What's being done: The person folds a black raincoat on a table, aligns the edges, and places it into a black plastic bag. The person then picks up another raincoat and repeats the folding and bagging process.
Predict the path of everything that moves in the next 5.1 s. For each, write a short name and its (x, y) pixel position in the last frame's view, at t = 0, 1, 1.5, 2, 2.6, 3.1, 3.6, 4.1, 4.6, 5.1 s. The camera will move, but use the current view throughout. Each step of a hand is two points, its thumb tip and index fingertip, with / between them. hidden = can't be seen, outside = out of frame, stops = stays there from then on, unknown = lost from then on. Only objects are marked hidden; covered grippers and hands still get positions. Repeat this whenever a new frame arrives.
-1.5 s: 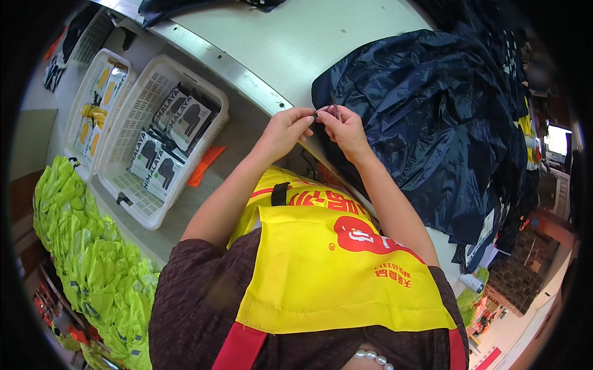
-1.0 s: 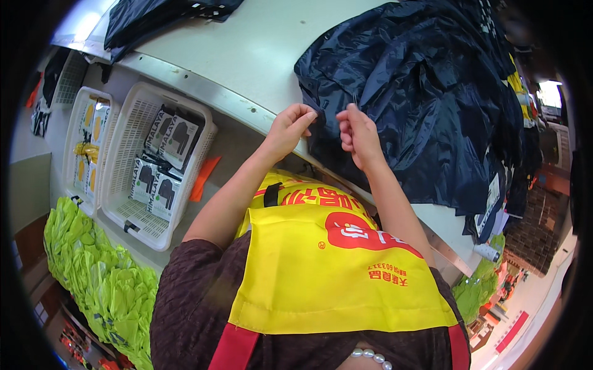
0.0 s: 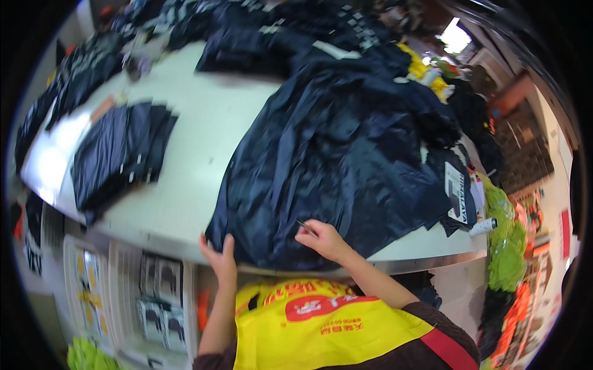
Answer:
dark navy raincoat: (329, 166) (349, 180) (345, 194) (363, 186) (339, 194) (344, 196) stops
small red thread snips: (307, 227) (395, 226) (418, 224) (441, 181) (410, 218) (400, 234) (384, 235) (397, 226) (393, 227) (391, 227)
left hand: (226, 239)/(205, 232) (273, 226)/(269, 216) (239, 210)/(239, 196) (379, 194)/(375, 174) (376, 210)/(374, 220) (370, 221)/(372, 229) (373, 222)/(378, 228) (378, 220)/(383, 228) (377, 220)/(382, 227) (377, 217)/(380, 231)
right hand: (302, 236)/(307, 234) (427, 223)/(428, 224) (408, 225)/(413, 226) (427, 197)/(424, 184) (396, 220)/(391, 209) (385, 234)/(389, 222) (384, 239)/(391, 235) (401, 234)/(401, 221) (396, 236)/(396, 221) (394, 235)/(396, 222)

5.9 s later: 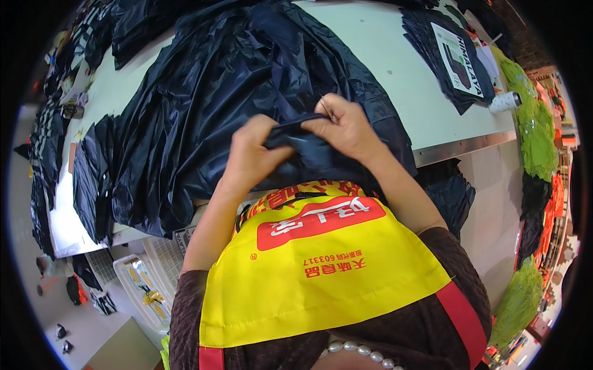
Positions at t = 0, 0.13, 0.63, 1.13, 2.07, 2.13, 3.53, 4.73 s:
dark navy raincoat: (255, 106) (263, 112) (281, 106) (288, 106) (241, 104) (239, 108) (243, 120) (265, 112)
left hand: (288, 148)/(279, 132) (250, 115)/(248, 112) (262, 128)/(275, 122) (279, 157)/(277, 129) (266, 171)/(270, 173) (261, 169)/(268, 166) (124, 208)/(137, 212) (226, 83)/(203, 69)
right hand: (302, 134)/(318, 126) (272, 180)/(285, 166) (306, 145)/(311, 121) (289, 151)/(299, 112) (336, 146)/(336, 136) (326, 171)/(325, 165) (356, 106)/(357, 97) (367, 78)/(377, 88)

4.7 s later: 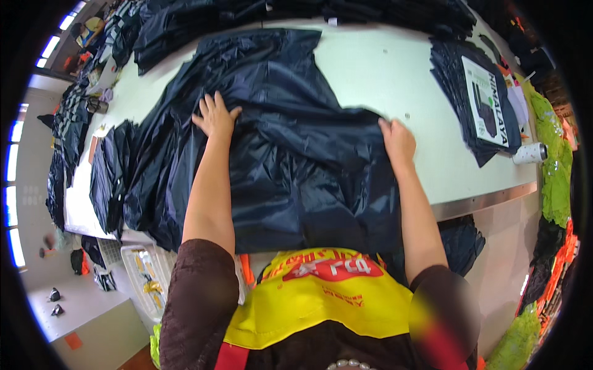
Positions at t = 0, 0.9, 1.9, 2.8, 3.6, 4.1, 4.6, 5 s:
dark navy raincoat: (273, 148) (264, 165) (286, 163) (226, 208) (221, 329) outside (199, 160) (243, 116)
small red thread snips: hidden (428, 177) (405, 222) (450, 136) stops
left hand: (240, 111)/(219, 94) (320, 198)/(306, 205) (277, 144)/(264, 147) (288, 251)/(276, 223) outside outside (49, 136)/(46, 129) (233, 188)/(215, 175)
right hand: (384, 122)/(394, 133) (420, 177)/(426, 180) (393, 230)/(395, 223) (368, 149)/(367, 130) (208, 298)/(206, 280) outside/(286, 358) outside (312, 134)/(322, 123)

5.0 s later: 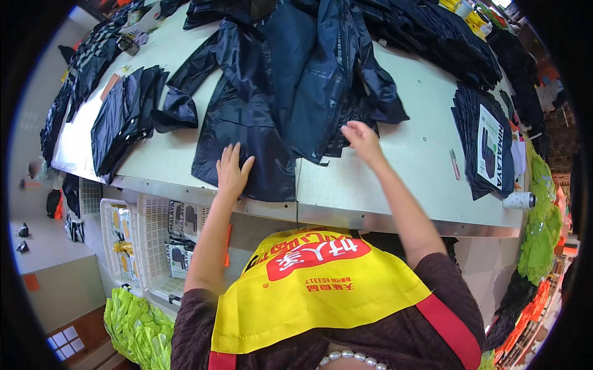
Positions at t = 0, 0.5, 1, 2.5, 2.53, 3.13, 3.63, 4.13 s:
dark navy raincoat: (283, 92) (281, 90) (278, 92) (278, 110) (278, 106) (279, 86) (279, 87) (272, 110)
left hand: (251, 157)/(236, 140) (250, 148)/(235, 132) (306, 144)/(307, 153) (313, 148)/(312, 152) (313, 149)/(311, 152) (310, 119)/(311, 130) (290, 98)/(292, 109) (293, 96)/(295, 105)
right hand: (341, 128)/(350, 122) (357, 123)/(355, 125) (327, 152)/(331, 152) (312, 124)/(315, 119) (312, 122)/(313, 118) (315, 129)/(317, 131) (301, 153)/(302, 153) (298, 168)/(298, 158)

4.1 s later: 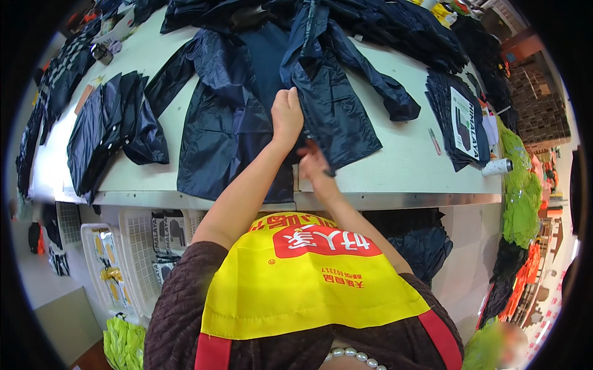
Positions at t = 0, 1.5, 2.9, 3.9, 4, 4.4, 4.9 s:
dark navy raincoat: (273, 102) (261, 111) (292, 99) (285, 111) (281, 114) (284, 118) (285, 113)
left hand: (293, 88)/(293, 97) (258, 112)/(256, 115) (297, 155)/(300, 161) (304, 155)/(309, 150) (304, 154)/(308, 151) (307, 150)/(313, 156) (306, 149)/(314, 156)
right hand: (306, 155)/(301, 147) (268, 163)/(269, 161) (314, 162)/(301, 169) (329, 162)/(327, 164) (325, 163)/(322, 165) stops

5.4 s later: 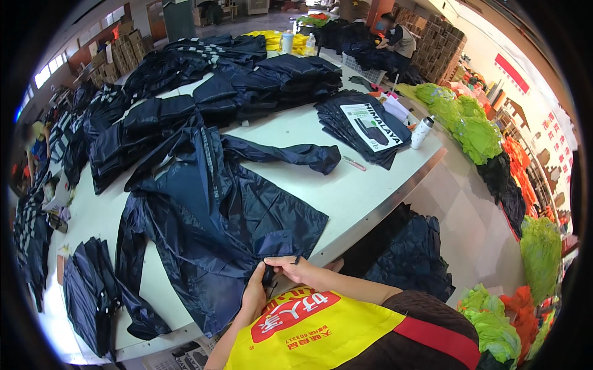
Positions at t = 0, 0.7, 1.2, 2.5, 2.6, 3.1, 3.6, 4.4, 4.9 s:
dark navy raincoat: (218, 227) (212, 223) (212, 225) (208, 234) (220, 230) (240, 223) (239, 218) (222, 233) (204, 224)
left hand: (261, 263)/(270, 264) (254, 261)/(262, 263) (250, 267)/(257, 269) (142, 280)/(137, 279) (148, 276)/(140, 272) (151, 283)/(151, 272) (144, 275)/(147, 281) (141, 267)/(144, 269) (144, 278)/(147, 277)
right hand: (265, 257)/(266, 261) (264, 287)/(264, 276) (261, 272)/(257, 266) (355, 260)/(346, 249) (376, 279)/(373, 271) (295, 175)/(304, 159) (291, 170)/(290, 159) (280, 211)/(271, 212) (200, 255)/(206, 246)

